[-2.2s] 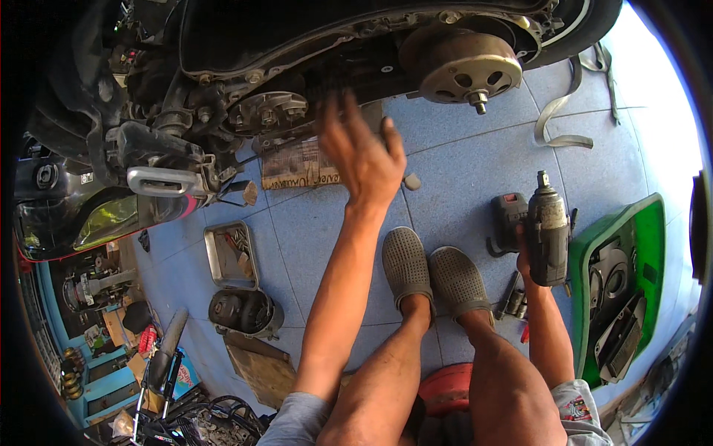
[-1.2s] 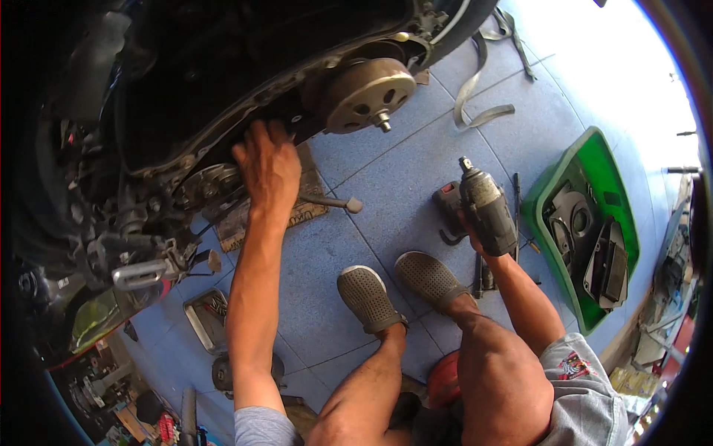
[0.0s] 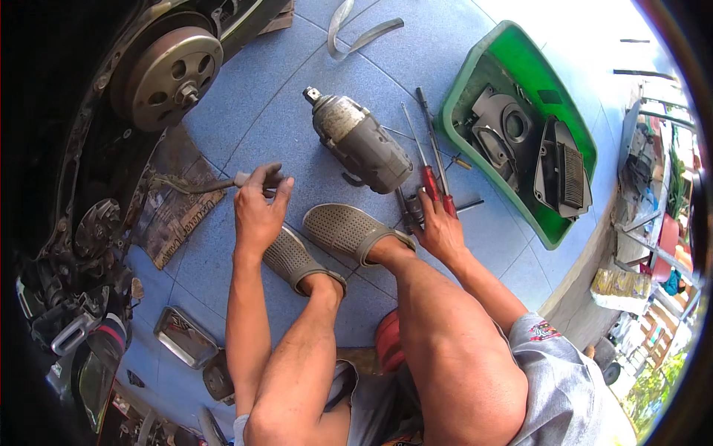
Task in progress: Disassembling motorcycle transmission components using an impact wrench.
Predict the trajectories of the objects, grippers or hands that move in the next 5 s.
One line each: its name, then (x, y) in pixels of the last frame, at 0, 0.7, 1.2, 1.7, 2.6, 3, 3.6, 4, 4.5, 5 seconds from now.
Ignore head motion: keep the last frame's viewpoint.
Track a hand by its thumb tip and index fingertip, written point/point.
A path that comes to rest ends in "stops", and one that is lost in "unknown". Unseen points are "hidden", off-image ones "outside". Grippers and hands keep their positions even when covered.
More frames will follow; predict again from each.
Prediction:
cordless impact wrench: (359, 143) (359, 143) (358, 138) (332, 182) (285, 153) (261, 156) (269, 152) stops
silver socket: hidden hidden (272, 170) (262, 148) (230, 96) (224, 90) (243, 85) (242, 85) stops
clutch bell with holes: (174, 78) (174, 78) (174, 78) (174, 78) (174, 78) (174, 78) (174, 78) (182, 63) stops
left hand: (289, 180)/(276, 168) (375, 256)/(374, 203) (254, 152)/(271, 153) (229, 138)/(246, 138) (208, 113)/(222, 108) (198, 101)/(210, 94) (149, 90)/(184, 78) (138, 101)/(185, 78) (139, 105)/(192, 77) (132, 100)/(187, 72)
right hand: (421, 226)/(423, 196) (396, 237)/(402, 231) (337, 163)/(337, 129) (331, 198)/(323, 177) (291, 175)/(280, 152) (271, 165)/(266, 146) (270, 160)/(264, 142) (274, 159)/(264, 144) (275, 159)/(267, 143) (258, 158)/(252, 132)

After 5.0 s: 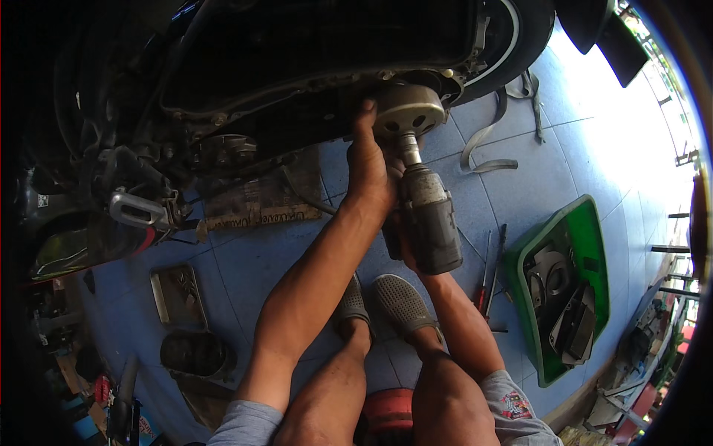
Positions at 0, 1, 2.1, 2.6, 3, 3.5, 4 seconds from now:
cordless impact wrench: (430, 219) (410, 263) (424, 277) (537, 265) (533, 293) (534, 296) (410, 288)
silver socket: (409, 148) (382, 216) hidden (426, 265) hidden hidden hidden
dark impact socket: hidden hidden hidden (459, 314) (453, 299) (445, 280) (343, 233)
left hand: (368, 102)/(386, 111) (385, 158)/(392, 171) (193, 294)/(187, 300) (419, 277)/(424, 267) (458, 312)/(460, 302) (452, 285)/(448, 273) (323, 207)/(346, 210)
right hand: (395, 215)/(402, 193) (409, 254)/(416, 231) (420, 273)/(421, 257) (495, 275)/(514, 258) (502, 296)/(516, 283) (498, 290)/(509, 275) (408, 284)/(409, 260)

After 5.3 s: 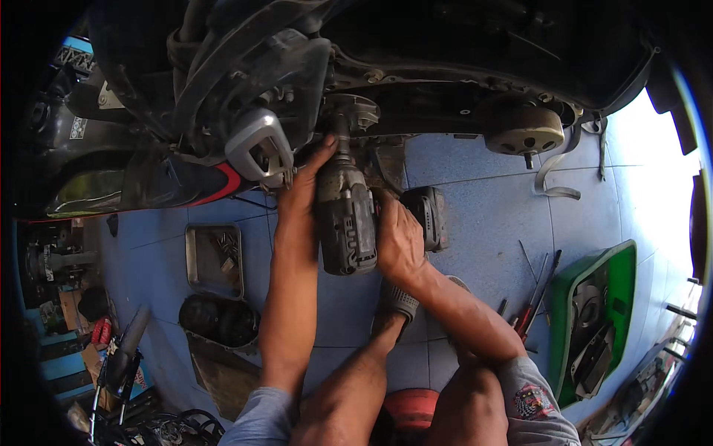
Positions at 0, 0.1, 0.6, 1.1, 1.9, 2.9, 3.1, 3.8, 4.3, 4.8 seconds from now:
cordless impact wrench: (345, 217) (342, 213) (342, 214) (342, 213) (356, 235) (534, 303) (535, 321) (519, 346) stops
dark impact socket: (341, 128) (340, 127) (343, 128) (343, 128) (339, 152) (220, 275) (261, 286) (489, 314) (498, 312) (498, 312)
left hand: (323, 138)/(341, 147) (325, 135)/(341, 144) (327, 132)/(348, 137) (326, 130)/(347, 140) (321, 137)/(346, 138) (215, 259)/(218, 267) (221, 258)/(221, 263) (497, 301)/(487, 295) (497, 308)/(496, 301) (370, 167)/(356, 166)
right hand: (379, 217)/(381, 188) (373, 216)/(377, 186) (362, 213)/(369, 200) (355, 218)/(367, 198) (381, 225)/(384, 197) (527, 319)/(537, 307) (523, 340)/(534, 328) (519, 358)/(533, 352) (521, 352)/(539, 341) (487, 289)/(492, 269)

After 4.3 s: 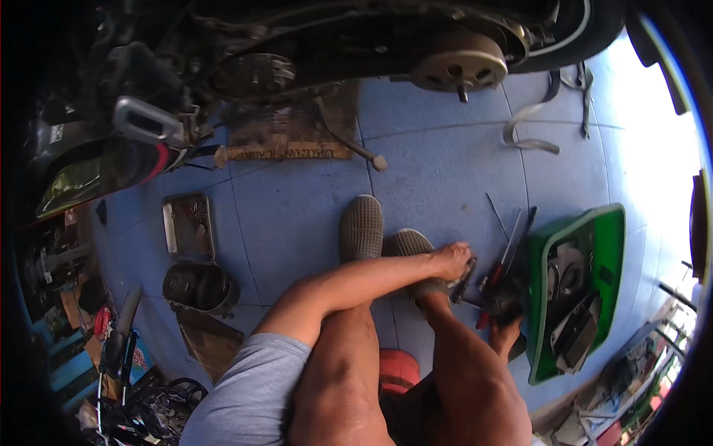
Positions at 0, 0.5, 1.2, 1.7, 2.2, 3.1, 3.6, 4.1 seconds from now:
finned variator pulley face: (256, 74) (256, 74) hidden hidden (261, 119) (244, 206) (200, 234) hidden
left hand: (466, 266)/(465, 259) (297, 119)/(287, 120) (277, 86)/(258, 91) (272, 86)/(254, 83) (259, 122)/(256, 117) (252, 205)/(242, 205) (191, 239)/(194, 244) (287, 184)/(276, 170)
right hand: (494, 315)/(515, 306) (433, 242)/(439, 220) (285, 78)/(288, 58) (291, 72)/(295, 49) (293, 115)/(295, 96) (353, 226)/(360, 213) (381, 213)/(387, 205) (515, 102)/(478, 110)

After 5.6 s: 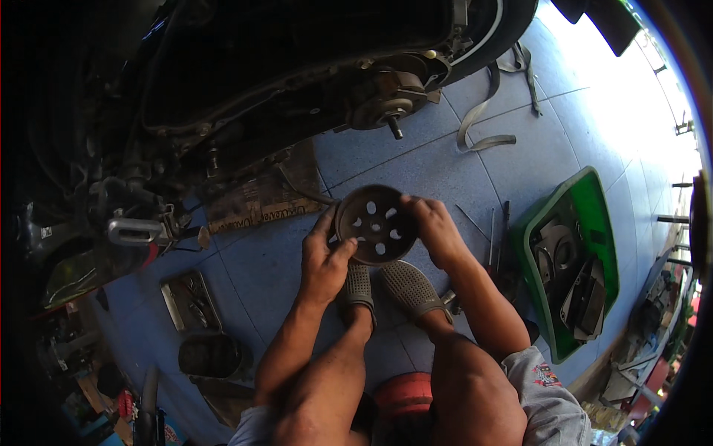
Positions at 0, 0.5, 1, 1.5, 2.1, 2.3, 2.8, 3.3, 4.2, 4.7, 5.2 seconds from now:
clutch bell with holes: (375, 224) (392, 246) (397, 224) (403, 218) stops
small silver washer: hidden hidden hidden (408, 234) (293, 249) (218, 287) hidden hidden hidden hidden hidden
black toothed drive belt: (284, 132) (284, 132) (284, 132) (284, 132) (284, 132) (284, 132) (284, 132) (282, 129) (335, 161) (338, 249) (313, 178)
clutch and driven pulley assembly: (384, 98) (384, 98) (384, 98) (384, 98) (384, 98) (384, 98) (384, 98) (382, 105) (411, 166) (403, 209) (371, 268)
left hand: (352, 235)/(352, 201) (370, 228)/(379, 228) (380, 228)/(382, 210) (402, 243)/(399, 217) (292, 251)/(294, 249) (217, 293)/(218, 292) (256, 201)/(233, 193) (227, 149)/(210, 148) (259, 200)/(247, 183) (266, 278)/(264, 245) (253, 308)/(267, 267)
right hand: (410, 194)/(401, 205) (411, 225)/(412, 245) (442, 218)/(437, 216) (418, 226)/(413, 217) (406, 244)/(405, 234) (410, 248)/(408, 239) (416, 199)/(417, 190) (418, 73)/(389, 88) (429, 169)/(409, 156) (391, 246)/(421, 186) (377, 320)/(387, 234)

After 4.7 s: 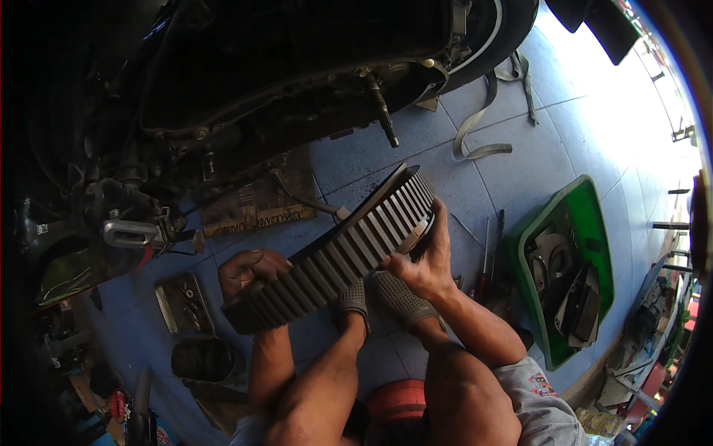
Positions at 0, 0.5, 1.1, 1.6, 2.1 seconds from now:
black toothed drive belt: (332, 256) (308, 185) (277, 258) (337, 249) (439, 200)
clutch and driven pulley assembly: (398, 217) (365, 275) (433, 210) (445, 178) (446, 179)
left hand: (260, 283)/(258, 251) (247, 314)/(261, 272) (200, 288)/(217, 294) (239, 249)/(268, 267) (365, 209)/(360, 213)
right hand: (386, 254)/(417, 194) (371, 327)/(381, 242) (429, 242)/(445, 181) (432, 184)/(449, 149) (487, 178)/(485, 177)

